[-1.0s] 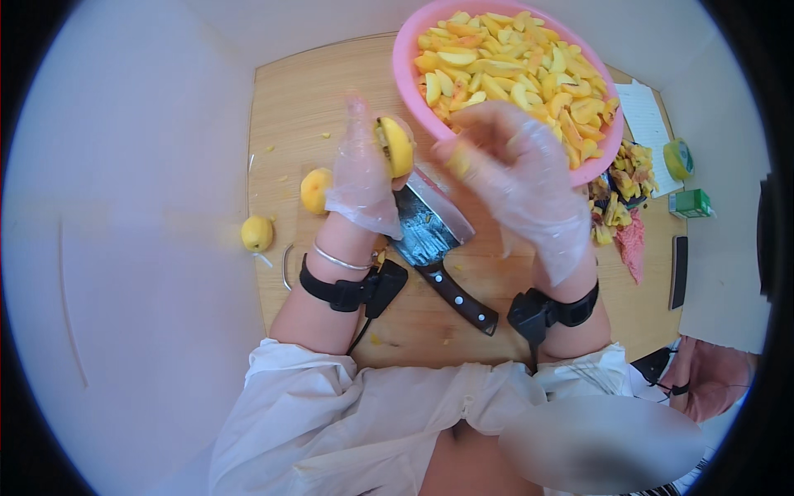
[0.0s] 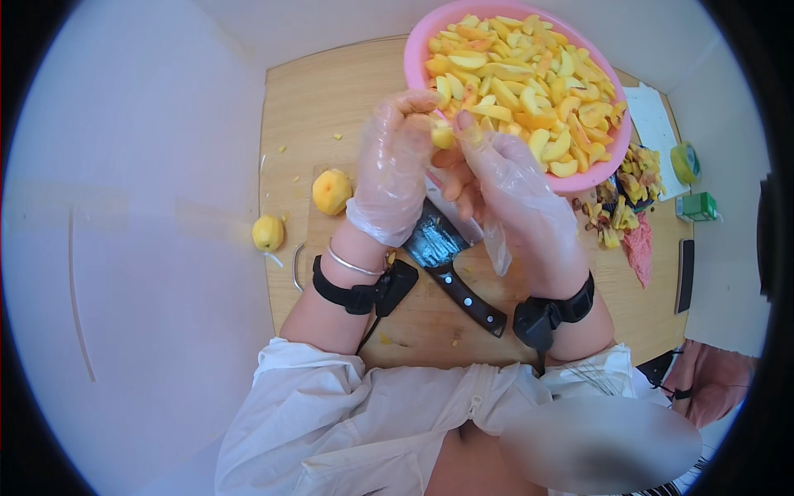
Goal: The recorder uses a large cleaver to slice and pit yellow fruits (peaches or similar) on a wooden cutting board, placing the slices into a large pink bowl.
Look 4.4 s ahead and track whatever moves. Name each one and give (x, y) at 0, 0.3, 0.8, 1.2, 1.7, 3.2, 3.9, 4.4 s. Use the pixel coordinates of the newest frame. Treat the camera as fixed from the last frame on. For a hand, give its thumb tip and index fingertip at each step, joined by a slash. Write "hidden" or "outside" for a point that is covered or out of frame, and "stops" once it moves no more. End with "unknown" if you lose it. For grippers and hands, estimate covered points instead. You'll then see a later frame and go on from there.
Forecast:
peeled yellow peach: (443, 133) (453, 125) (453, 147) (450, 150) (424, 139) (457, 133) (455, 145) (421, 135)
left hand: (398, 109)/(432, 113) (453, 128)/(439, 99) (439, 123)/(452, 160) (424, 114)/(453, 160) (401, 103)/(437, 131) (438, 128)/(460, 142) (433, 123)/(462, 143) (390, 111)/(435, 131)
right hand: (453, 140)/(455, 166) (468, 128)/(453, 152) (449, 161)/(450, 164) (445, 166)/(452, 167) (457, 166)/(458, 148) (453, 140)/(461, 136) (463, 126)/(449, 129) (486, 112)/(462, 117)

